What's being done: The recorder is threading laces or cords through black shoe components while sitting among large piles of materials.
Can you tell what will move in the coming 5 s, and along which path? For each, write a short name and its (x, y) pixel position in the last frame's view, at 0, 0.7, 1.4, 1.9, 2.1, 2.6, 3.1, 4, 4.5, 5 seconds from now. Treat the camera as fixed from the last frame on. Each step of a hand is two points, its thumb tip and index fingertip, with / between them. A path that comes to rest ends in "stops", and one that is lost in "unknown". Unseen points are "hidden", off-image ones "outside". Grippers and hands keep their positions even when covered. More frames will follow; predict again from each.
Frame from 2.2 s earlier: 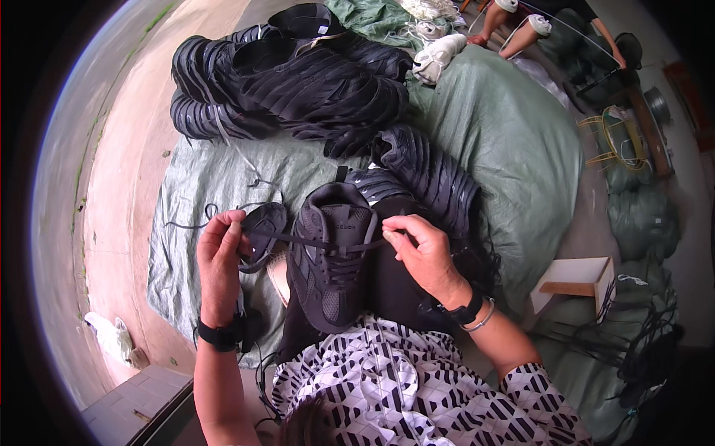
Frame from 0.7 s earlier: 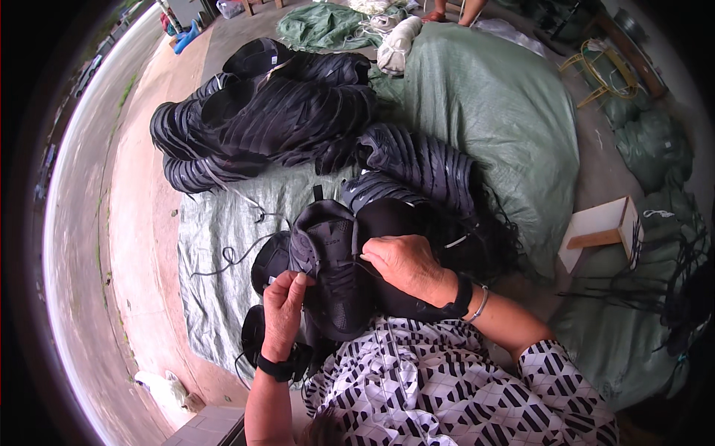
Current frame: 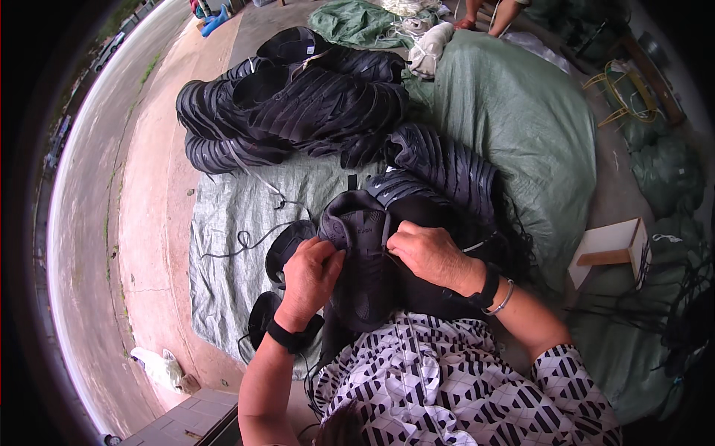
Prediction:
black laced shoe upper: (357, 261) (362, 266) (362, 276) (364, 282) (369, 283) (359, 263) (359, 278) (359, 262) (369, 285) (390, 253)
black flat shoelace: (362, 263) (360, 259) (404, 190) (430, 179) (572, 164) (388, 248) (336, 258) (438, 185) (538, 217) (398, 240)
left hand: (342, 257)/(333, 261) (328, 263)/(343, 247) (367, 261)/(373, 249) (383, 278)/(368, 270) (391, 256)/(368, 253) (322, 261)/(331, 247) (327, 263)/(328, 251) (330, 268)/(322, 262) (425, 247)/(429, 234) (205, 207)/(216, 222)
right hand: (396, 251)/(396, 248) (391, 246)/(391, 244) (403, 153)/(394, 163) (462, 92)/(431, 88) unknown

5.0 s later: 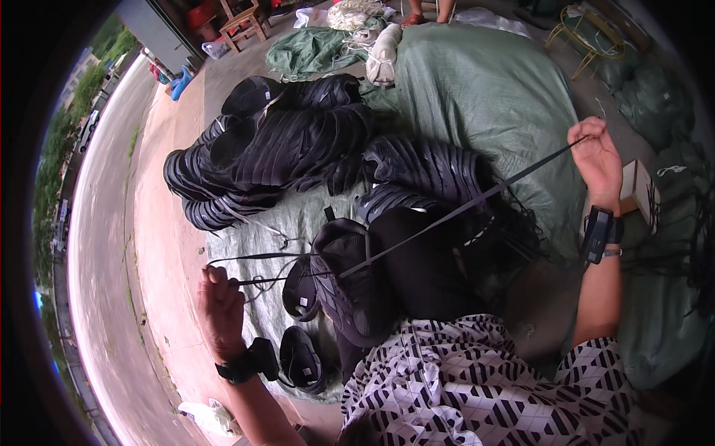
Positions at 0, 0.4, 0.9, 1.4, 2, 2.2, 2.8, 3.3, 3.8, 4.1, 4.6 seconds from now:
black laced shoe upper: (351, 282) (353, 281) (349, 289) (348, 287) (346, 283) (351, 284) (354, 292) (355, 304) (354, 303) (335, 289) (348, 285)
black flat shoelace: (355, 269) (356, 274) (352, 287) (348, 282) (345, 276) (342, 270) (346, 262) (326, 282) (326, 268) (337, 267) (335, 267)
left hand: (204, 276)/(216, 286) (178, 334)/(180, 332) (273, 280)/(283, 282) (318, 290)/(322, 299) (326, 277)/(321, 278) (325, 277)/(323, 263) (340, 267)/(334, 268) (320, 258)/(326, 263) (350, 261)/(352, 245) (259, 255)/(274, 257) (222, 279)/(233, 266)
right hand: (598, 118)/(594, 122) (472, 198)/(472, 201) (378, 264)/(383, 262) (371, 266)/(377, 263) (376, 260)/(376, 257) (375, 261)/(370, 257) (367, 262)/(366, 262) (327, 279)/(331, 282) (302, 210)/(308, 234) (489, 111)/(477, 125) (393, 298)/(402, 291)

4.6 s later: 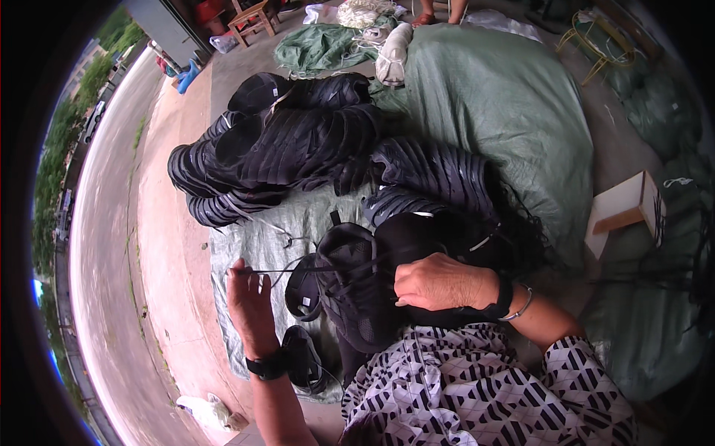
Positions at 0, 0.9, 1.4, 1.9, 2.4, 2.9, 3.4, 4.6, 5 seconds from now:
black flat shoelace: (344, 268) (350, 279) (355, 278) (358, 278) (357, 277) (355, 278) (351, 280) (368, 275) (365, 278)
left hand: (228, 273)/(239, 261) (218, 296)/(222, 286) (320, 283)/(321, 292) (323, 283)/(327, 289) (329, 276)/(332, 288) (332, 275)/(332, 287) (332, 271)/(330, 283) (321, 278)/(330, 288) (319, 289)/(326, 294)
right hand: (402, 302)/(411, 296) (388, 262)/(394, 259) (385, 264)/(384, 262) (386, 257)/(380, 253) (375, 259)/(378, 256) (363, 253)/(357, 245) (347, 266)/(345, 262) (402, 265)/(389, 255) (394, 265)/(396, 263)

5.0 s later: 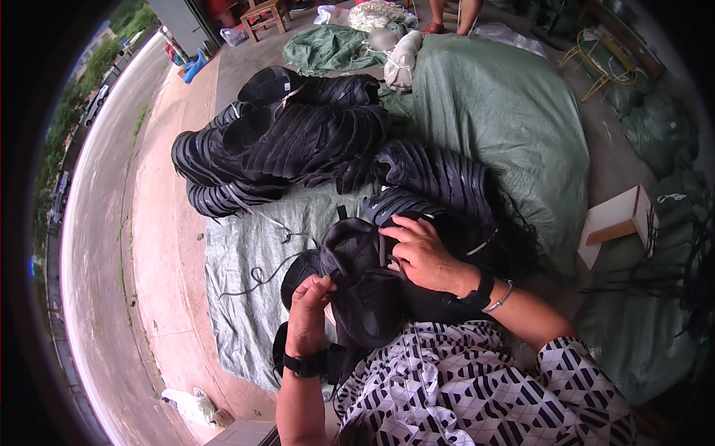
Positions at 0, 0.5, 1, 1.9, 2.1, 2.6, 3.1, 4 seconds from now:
black shoe upper: (299, 273) (299, 273) (299, 273) (308, 282) (311, 279) (237, 227) (332, 282) (358, 280)
black flat shoelace: (369, 272) (363, 275) (363, 281) (354, 269) (357, 267) (353, 281) hidden hidden
left hand: (323, 281)/(329, 286) (324, 283)/(329, 292) (319, 280)/(330, 276) (312, 321)/(308, 311) (315, 313)/(309, 310) (284, 277)/(280, 265) (359, 279)/(350, 240) (353, 265)/(325, 233)
right hand: (398, 262)/(399, 260) (395, 263)/(399, 255) (405, 272)/(410, 263) (404, 264)/(403, 254) (394, 243)/(393, 228) (343, 208)/(340, 196) (369, 213)/(365, 212) (355, 236)/(362, 225)

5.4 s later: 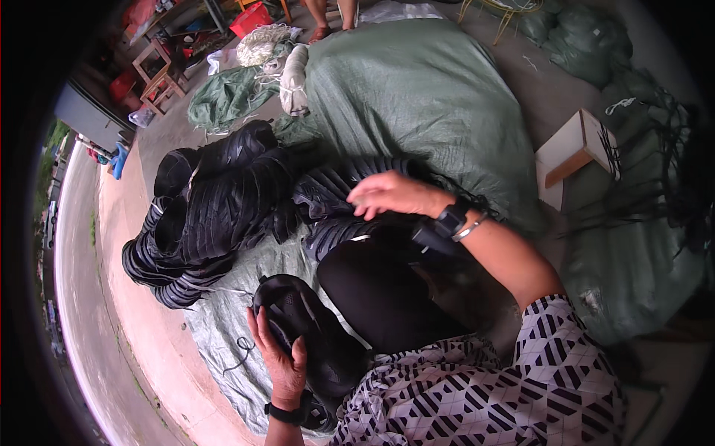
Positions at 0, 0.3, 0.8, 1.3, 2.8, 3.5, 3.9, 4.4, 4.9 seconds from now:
black shoe upper: (313, 338) (314, 328) (309, 334) (318, 327) (311, 320) (311, 320) (311, 320) (317, 323) (317, 322)
bunch of black shoelaces: hidden (466, 247) (443, 243) (438, 255) (349, 362) (358, 371) stops
black flat shoelace: hidden hidden hidden hidden (358, 352) (508, 202) (377, 314) (309, 291) (289, 292)
left hand: (305, 335)/(261, 307) (307, 331)/(264, 301) (311, 337)/(264, 308) (312, 331)/(269, 301) (325, 424)/(325, 423) (307, 432)/(298, 427) (297, 343)/(257, 317) (310, 334)/(264, 305) (317, 335)/(266, 305)
right hand: (361, 207)/(356, 210) (470, 241)/(470, 243) (426, 243)/(432, 237) (437, 257)/(439, 252) (367, 339)/(388, 338) (637, 40)/(627, 32) (339, 268)/(321, 252) (307, 287)/(311, 285) (290, 290)/(297, 290)

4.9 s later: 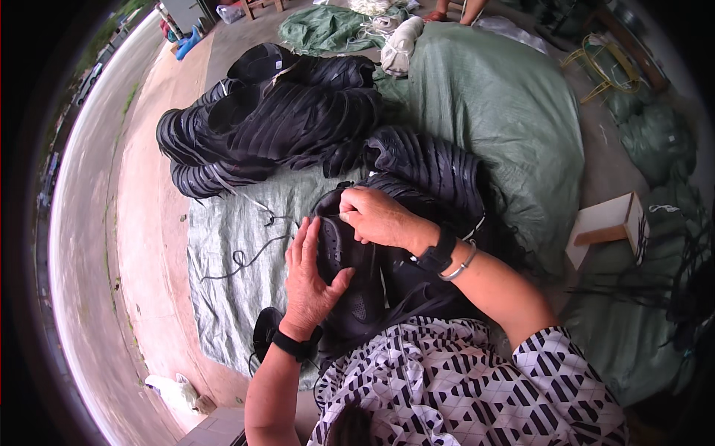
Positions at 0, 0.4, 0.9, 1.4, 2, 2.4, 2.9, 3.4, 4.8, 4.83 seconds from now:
black flat shoelace: (344, 217) (355, 218) (371, 259) (371, 270) (368, 275) (368, 275) (361, 270) (362, 278) (363, 271) (363, 271)
left hand: (350, 273)/(315, 220) (355, 281)/(309, 223) (341, 271)/(307, 227) (336, 245)/(308, 213) (325, 250)/(324, 222) (337, 269)/(322, 229) (336, 274)/(323, 238) (337, 286)/(327, 256) (342, 287)/(337, 265) (341, 287)/(340, 266)
right hand: (346, 216)/(352, 220) (353, 213)/(357, 212) (360, 234)/(362, 234) (373, 266)/(373, 264) (369, 271)/(373, 269) (369, 266)/(373, 265) (363, 270)/(367, 263) (365, 278)/(367, 275) (371, 272)/(371, 267) (372, 271)/(372, 266)

